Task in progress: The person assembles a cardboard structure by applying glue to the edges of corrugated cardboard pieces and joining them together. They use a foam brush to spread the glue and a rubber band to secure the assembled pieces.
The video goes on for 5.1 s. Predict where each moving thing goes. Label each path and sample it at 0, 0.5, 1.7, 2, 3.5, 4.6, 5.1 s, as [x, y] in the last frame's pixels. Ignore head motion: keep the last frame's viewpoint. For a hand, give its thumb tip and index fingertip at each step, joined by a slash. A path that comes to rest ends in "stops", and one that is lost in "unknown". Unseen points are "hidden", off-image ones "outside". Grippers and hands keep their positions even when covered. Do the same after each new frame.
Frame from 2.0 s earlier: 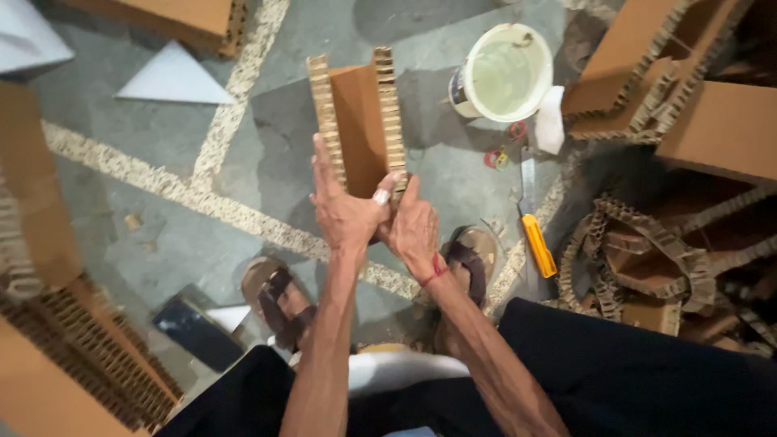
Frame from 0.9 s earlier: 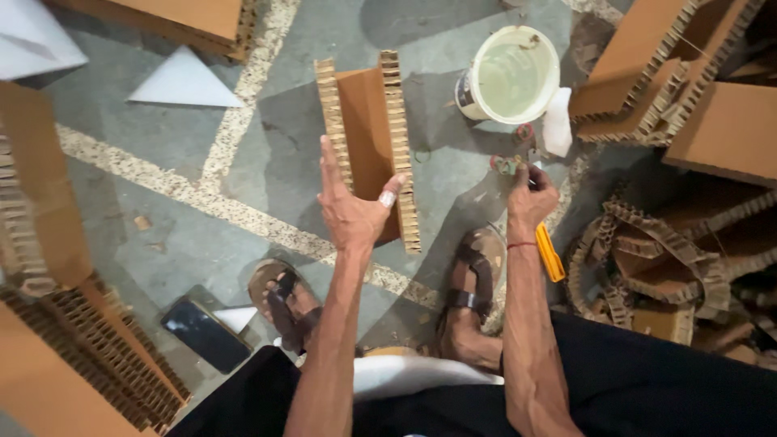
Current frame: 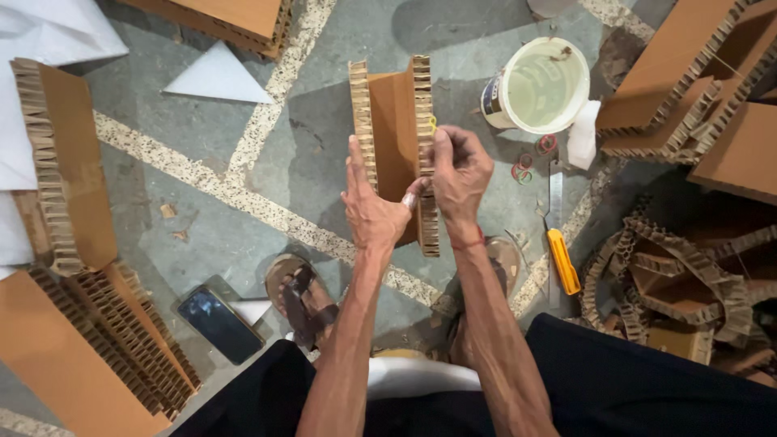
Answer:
U-shaped honeycomb cardboard channel: [396, 153] [387, 140] [393, 147] [394, 149] [393, 146] [389, 155] [389, 155]
yellow rubber band: [432, 123] [404, 27] [454, 183] [452, 183] [468, 172] [438, 184] [419, 154]
left hand: [428, 183]/[347, 139] [426, 175]/[344, 133] [431, 182]/[349, 141] [429, 182]/[352, 141] [429, 175]/[346, 130] [416, 174]/[411, 175] [356, 144]/[366, 154]
right hand: [441, 134]/[437, 133] [418, 27]/[421, 30] [464, 180]/[469, 181] [460, 180]/[465, 180] [486, 168]/[481, 164] [475, 179]/[464, 188] [471, 152]/[481, 149]

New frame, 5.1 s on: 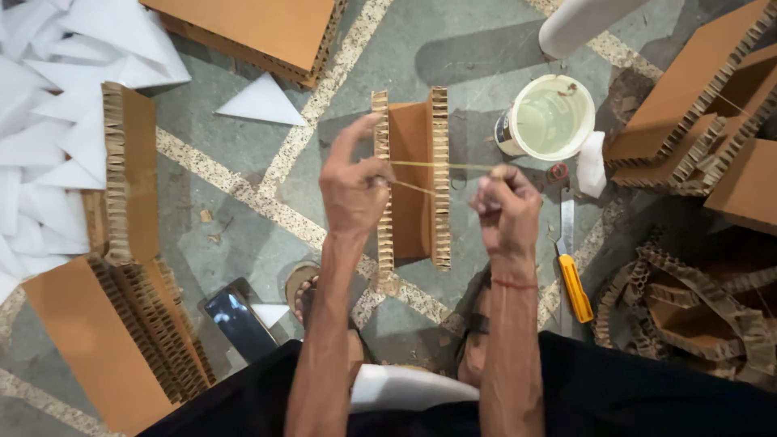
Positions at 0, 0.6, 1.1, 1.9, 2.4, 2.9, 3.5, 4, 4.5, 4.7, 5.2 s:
U-shaped honeycomb cardboard channel: [410, 182] [410, 182] [412, 177] [412, 216] [401, 228] [402, 233] [405, 234] [406, 241] [433, 109] [412, 121] [411, 127]
yellow rubber band: [435, 172] [401, 99] [410, 115] [424, 186] [409, 205] [411, 225] [413, 221] [413, 216] [429, 173] hidden hidden
left hand: [382, 167]/[389, 175] [340, 105]/[335, 102] [368, 109]/[366, 113] [373, 165]/[371, 129] [359, 164]/[364, 144] [372, 182]/[391, 162] [366, 181]/[384, 176] [365, 174]/[372, 172] [372, 48]/[385, 44] [348, 71]/[363, 71] [325, 121]/[338, 92]
right hand: [481, 178]/[491, 175] [443, 95]/[479, 87] [441, 86]/[450, 109] [457, 141]/[456, 133] [484, 143]/[458, 145] [467, 160]/[455, 150] [455, 155]/[437, 174] [447, 167]/[435, 169] [507, 60]/[504, 47] [477, 84]/[475, 73] [455, 117]/[453, 108]

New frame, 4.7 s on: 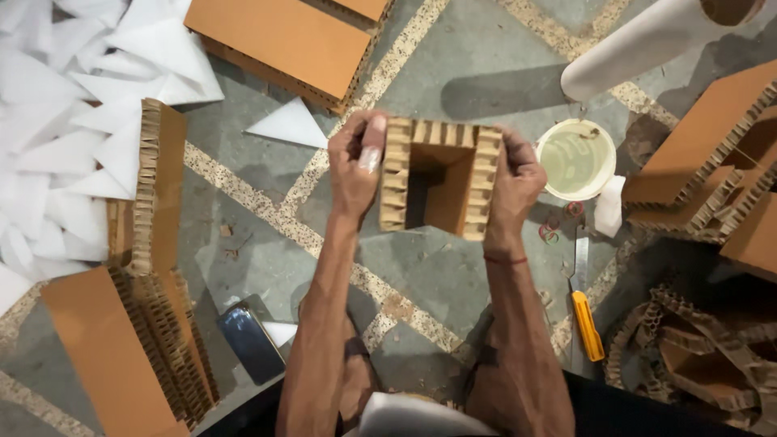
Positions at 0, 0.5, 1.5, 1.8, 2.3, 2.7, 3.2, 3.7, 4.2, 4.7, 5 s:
U-shaped honeycomb cardboard channel: [439, 177] [437, 181] [432, 185] [438, 184] [429, 183] [425, 195] [414, 182] [418, 171] [413, 184] [422, 191] [423, 193]
left hand: [381, 126]/[394, 126] [357, 171]/[370, 144] [361, 194]/[362, 172] [372, 168]/[376, 142] [354, 156]/[376, 148] [350, 156]/[372, 143] [332, 161]/[340, 133] [373, 140]/[371, 110] [342, 147]/[372, 120] [353, 148]/[383, 177] [349, 149]/[374, 152]
right hand: [498, 144]/[497, 133] [473, 169]/[473, 161] [473, 167]/[464, 162] [473, 175]/[462, 177] [465, 159]/[452, 166] [465, 160]/[454, 169] [505, 151]/[513, 121] [612, 167]/[606, 118] [508, 126]/[461, 109] [461, 157]/[435, 153] [470, 157]/[446, 151]

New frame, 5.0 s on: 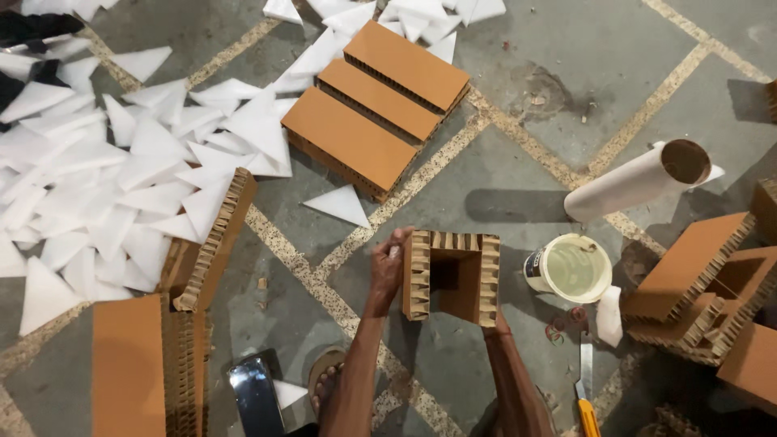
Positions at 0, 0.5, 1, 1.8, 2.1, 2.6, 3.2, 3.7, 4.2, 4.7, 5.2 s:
U-shaped honeycomb cardboard channel: [450, 277] [447, 266] [451, 279] [470, 256] [446, 270] [446, 288] [447, 279] [449, 280] [448, 283] [450, 280] [452, 276]
yellow rubber band: hidden hidden hidden [461, 303] [446, 270] [446, 289] [446, 286] [447, 287] [446, 289] [448, 286] [451, 275]
left hand: [394, 231]/[412, 237] [404, 243]/[416, 238] [393, 242]/[414, 244] [411, 246]/[419, 249] [418, 263]/[420, 271] [433, 243]/[419, 221] [433, 240]/[420, 217] [433, 241]/[422, 218] [434, 242]/[421, 219] [434, 241]/[423, 215] [440, 235]/[427, 207]
right hand: [493, 253]/[472, 246] [484, 259]/[470, 251] [483, 255]/[475, 245] [493, 297]/[478, 283] [479, 281]/[468, 307] [467, 243]/[489, 219] [468, 242]/[489, 219] [469, 242]/[490, 220] [469, 243]/[490, 221] [470, 241]/[492, 219] [511, 217]/[562, 189]

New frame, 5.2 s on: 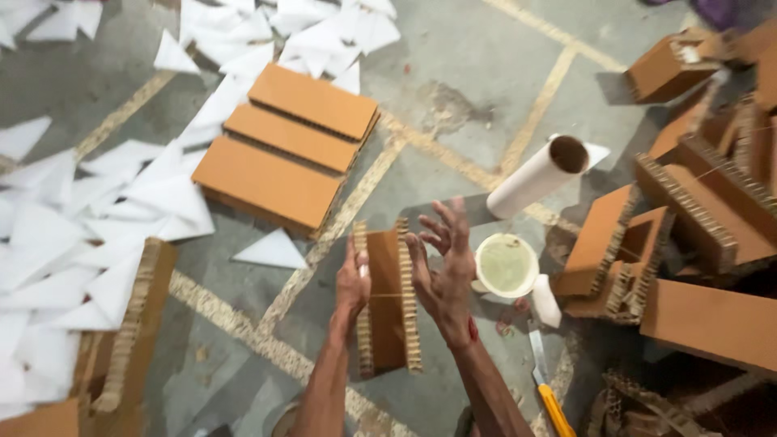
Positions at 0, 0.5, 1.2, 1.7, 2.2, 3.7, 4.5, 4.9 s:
yellow rubber band: [386, 295] [389, 295] [387, 291] [386, 292] [385, 297] [389, 315] stops
left hand: [366, 258]/[348, 232] [368, 255]/[352, 232] [366, 256]/[351, 235] [367, 255]/[350, 233] [367, 257]/[350, 235] [367, 272]/[349, 248] [379, 316]/[350, 286] [380, 321]/[344, 296]
right hand: [415, 241]/[455, 204] [404, 286]/[435, 261] [405, 284]/[419, 266] [405, 281]/[420, 262] [404, 283]/[421, 265] [403, 298]/[421, 273] [405, 323]/[426, 297] [400, 332]/[433, 306]

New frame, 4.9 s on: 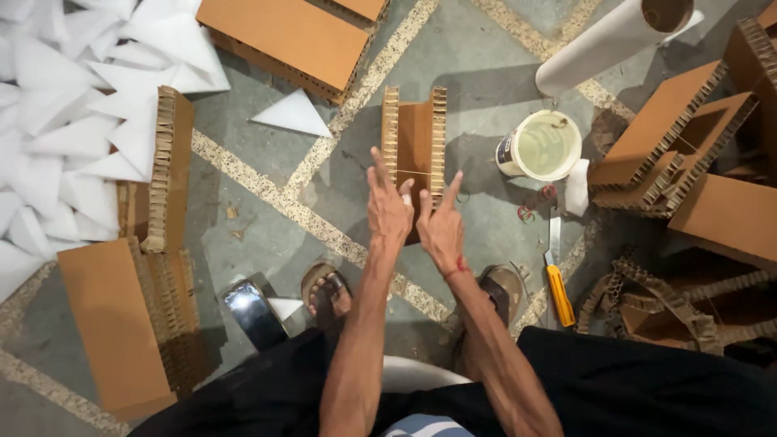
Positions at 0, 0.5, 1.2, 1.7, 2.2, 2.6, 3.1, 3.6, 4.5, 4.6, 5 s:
U-shaped honeycomb cardboard channel: [414, 168] [415, 158] [415, 158] [414, 155] [428, 141] [485, 103] [531, 120] outside hidden hidden hidden
yellow rubber band: [414, 172] [415, 164] [414, 164] [415, 161] [443, 142] [490, 90] [532, 117] hidden hidden hidden hidden
left hand: [405, 183]/[371, 150] [401, 183]/[372, 155] [401, 197]/[371, 173] [403, 198]/[373, 173] [441, 195]/[403, 160] outside outside [555, 338]/[545, 313] [514, 247]/[506, 224] [517, 245]/[511, 219] [482, 225]/[467, 199]
right hand: [424, 194]/[462, 173] [425, 202]/[455, 177] [424, 205]/[458, 181] [426, 204]/[450, 182] [441, 192]/[452, 186] [493, 200]/[468, 185] [511, 217]/[492, 203] [758, 226]/outside outside [769, 224]/outside [694, 114]/[707, 94]

